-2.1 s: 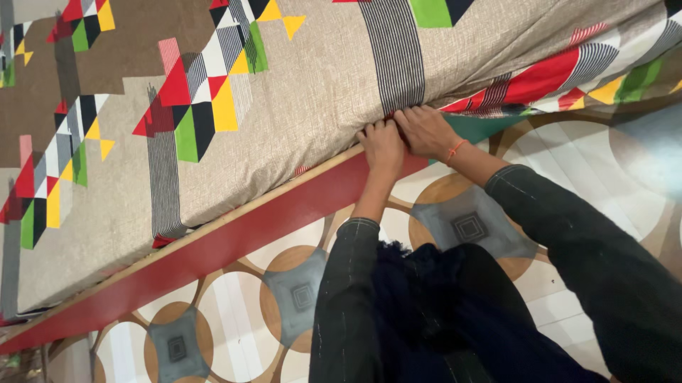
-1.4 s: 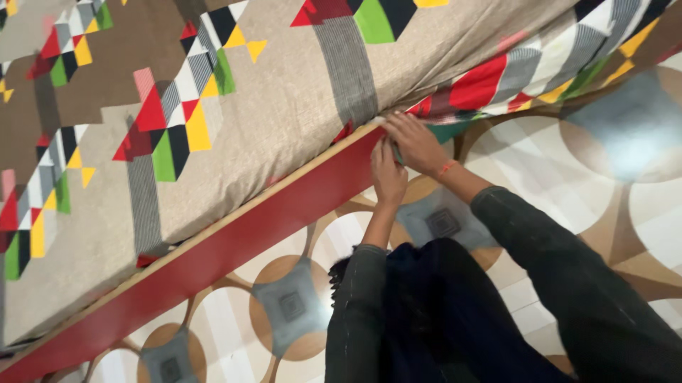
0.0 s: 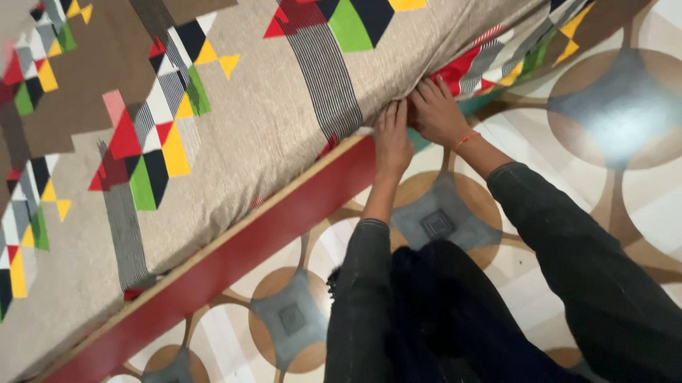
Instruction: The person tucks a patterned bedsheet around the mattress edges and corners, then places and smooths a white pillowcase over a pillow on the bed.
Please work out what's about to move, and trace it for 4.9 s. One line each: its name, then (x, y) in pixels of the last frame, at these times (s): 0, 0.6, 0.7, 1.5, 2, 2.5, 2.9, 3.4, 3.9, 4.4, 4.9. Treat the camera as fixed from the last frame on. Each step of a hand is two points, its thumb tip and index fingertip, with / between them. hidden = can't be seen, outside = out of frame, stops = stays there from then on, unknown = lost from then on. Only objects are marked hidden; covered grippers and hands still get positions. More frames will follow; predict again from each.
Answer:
patterned bedsheet: (197, 128) (198, 131) (201, 131) (196, 128) (201, 134) (201, 131) (200, 133) (199, 129) (200, 131) (204, 129) (213, 126)
left hand: (401, 136)/(402, 101) (401, 120)/(396, 100) (398, 120)/(394, 104) (404, 127)/(395, 99) (390, 147)/(382, 120) (383, 128)/(382, 114) (388, 116)/(387, 115) (391, 136)/(384, 106) (391, 122)/(387, 102) (389, 126)/(384, 114) (387, 131)/(380, 109)
right hand: (411, 123)/(409, 87) (411, 111)/(406, 98) (411, 111)/(405, 96) (408, 125)/(403, 94) (405, 146)/(393, 117) (394, 135)/(388, 107) (394, 120)/(389, 103) (400, 138)/(391, 106) (398, 123)/(391, 103) (392, 119)/(391, 107) (390, 127)/(388, 105)

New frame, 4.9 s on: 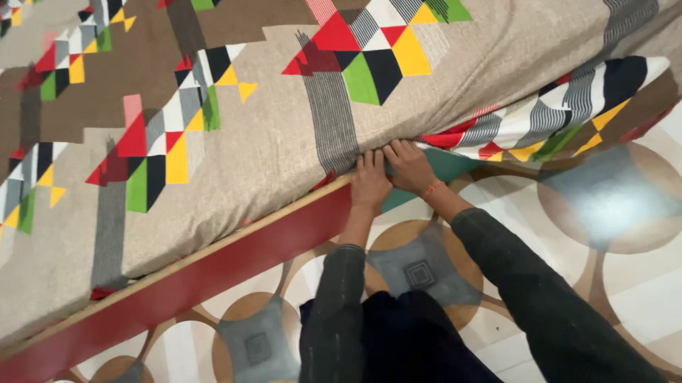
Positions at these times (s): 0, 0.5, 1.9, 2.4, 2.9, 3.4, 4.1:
patterned bedsheet: (218, 144) (213, 142) (301, 51) (331, 71) (340, 93) (332, 97) (327, 111)
left hand: (382, 174)/(379, 153) (398, 168)/(393, 149) (454, 144)/(443, 126) (441, 143)/(437, 125) (430, 143)/(429, 130) (432, 148)/(429, 123) (425, 146)/(423, 126)
right hand: (386, 171)/(386, 151) (412, 182)/(412, 154) (451, 146)/(451, 122) (443, 139)/(444, 119) (446, 147)/(444, 122) (451, 147)/(444, 121) (456, 129)/(445, 111)

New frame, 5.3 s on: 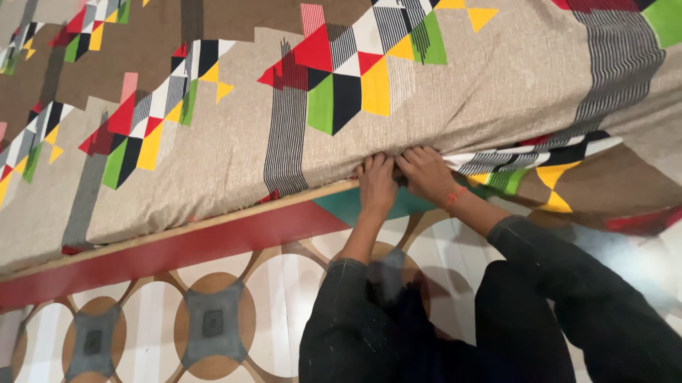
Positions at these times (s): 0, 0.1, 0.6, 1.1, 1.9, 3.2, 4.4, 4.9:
patterned bedsheet: (293, 106) (292, 109) (287, 143) (288, 133) (280, 119) (317, 94) (304, 119) (316, 102)
left hand: (388, 176)/(391, 157) (392, 174)/(392, 156) (377, 197)/(373, 169) (367, 184)/(368, 169) (371, 181)/(369, 167) (476, 164)/(476, 138) (464, 162)/(468, 131) (462, 162)/(466, 145)
right hand: (409, 178)/(402, 163) (405, 174)/(400, 161) (415, 200)/(407, 172) (387, 196)/(381, 168) (389, 187)/(379, 167) (494, 161)/(505, 137) (499, 161)/(499, 141) (489, 174)/(493, 141)

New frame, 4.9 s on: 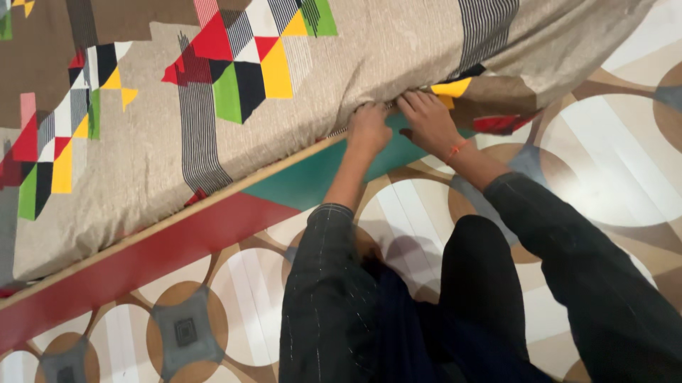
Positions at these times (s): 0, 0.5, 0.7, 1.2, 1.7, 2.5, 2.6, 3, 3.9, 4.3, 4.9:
patterned bedsheet: (224, 90) (218, 85) (217, 94) (214, 114) (215, 96) (203, 110) (198, 110) (203, 108) (205, 92) (221, 93) (232, 78)
left hand: (382, 126)/(384, 110) (393, 124)/(390, 105) (391, 123)/(388, 105) (363, 139)/(360, 114) (360, 137)/(362, 124) (363, 155)/(360, 116) (350, 152)/(349, 120) (348, 147)/(345, 129) (344, 141)/(344, 128) (359, 162)/(339, 125) (421, 110)/(423, 81)
right hand: (403, 134)/(399, 102) (404, 109)/(399, 101) (405, 117)/(399, 95) (382, 139)/(374, 114) (372, 138)/(367, 119) (375, 140)/(368, 109) (368, 142)/(362, 111) (352, 149)/(350, 130) (354, 142)/(350, 128) (383, 169)/(370, 143) (435, 108)/(436, 83)

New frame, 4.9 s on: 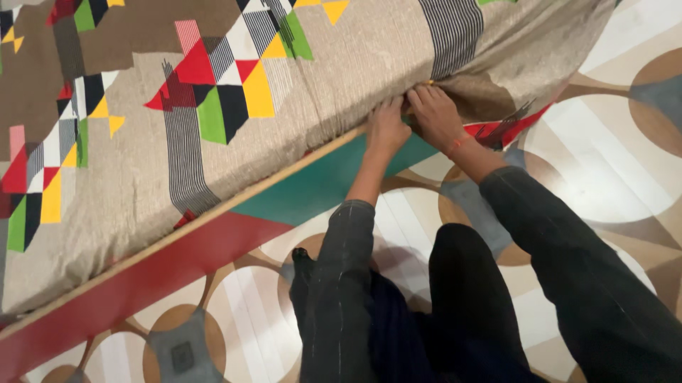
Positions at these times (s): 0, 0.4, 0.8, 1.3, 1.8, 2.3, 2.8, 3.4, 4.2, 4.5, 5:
patterned bedsheet: (213, 104) (210, 97) (212, 107) (212, 109) (199, 98) (201, 94) (211, 111) (205, 71) (212, 61) (215, 71) (205, 78)
left hand: (400, 123)/(400, 96) (397, 125)/(400, 104) (403, 128)/(400, 100) (397, 139)/(395, 105) (394, 136)/(397, 106) (393, 132)/(396, 104) (396, 128)/(398, 101) (406, 127)/(405, 104) (415, 176)/(416, 154) (418, 180)/(409, 152) (412, 174)/(391, 147)
right hand: (412, 120)/(411, 97) (409, 116)/(409, 102) (409, 114)/(407, 98) (404, 124)/(401, 98) (407, 112)/(407, 103) (403, 118)/(407, 101) (403, 129)/(409, 101) (411, 115)/(412, 100) (418, 160)/(414, 154) (426, 183)/(415, 169) (406, 169)/(404, 160)

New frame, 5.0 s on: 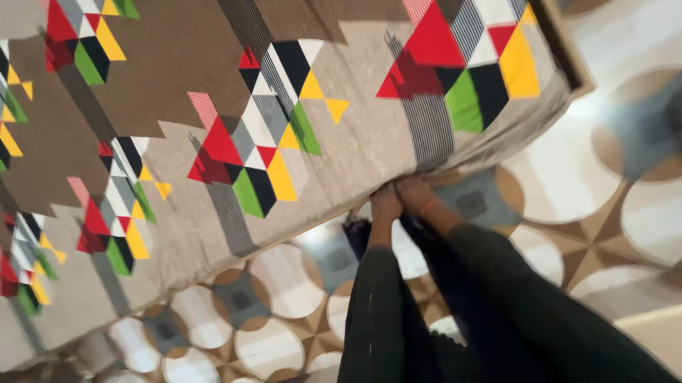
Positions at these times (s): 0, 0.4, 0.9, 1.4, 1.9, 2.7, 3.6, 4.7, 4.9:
patterned bedsheet: (224, 128) (259, 155) (270, 172) (266, 164) (271, 154) (306, 178) (309, 182) (291, 169) (291, 166)
left hand: (403, 202)/(387, 176) (405, 199)/(388, 179) (437, 207)/(423, 182) (453, 197)/(439, 175) (455, 193)/(448, 184) (454, 187)/(436, 170) (447, 187)/(434, 170) (441, 183)/(431, 166) (446, 184)/(429, 166)
right hand: (398, 198)/(398, 186) (449, 219)/(445, 204) (446, 211)/(443, 196) (455, 195)/(451, 173) (458, 198)/(458, 186) (473, 192)/(454, 175) (464, 200)/(443, 177) (446, 191)/(438, 173) (462, 211)/(450, 184)

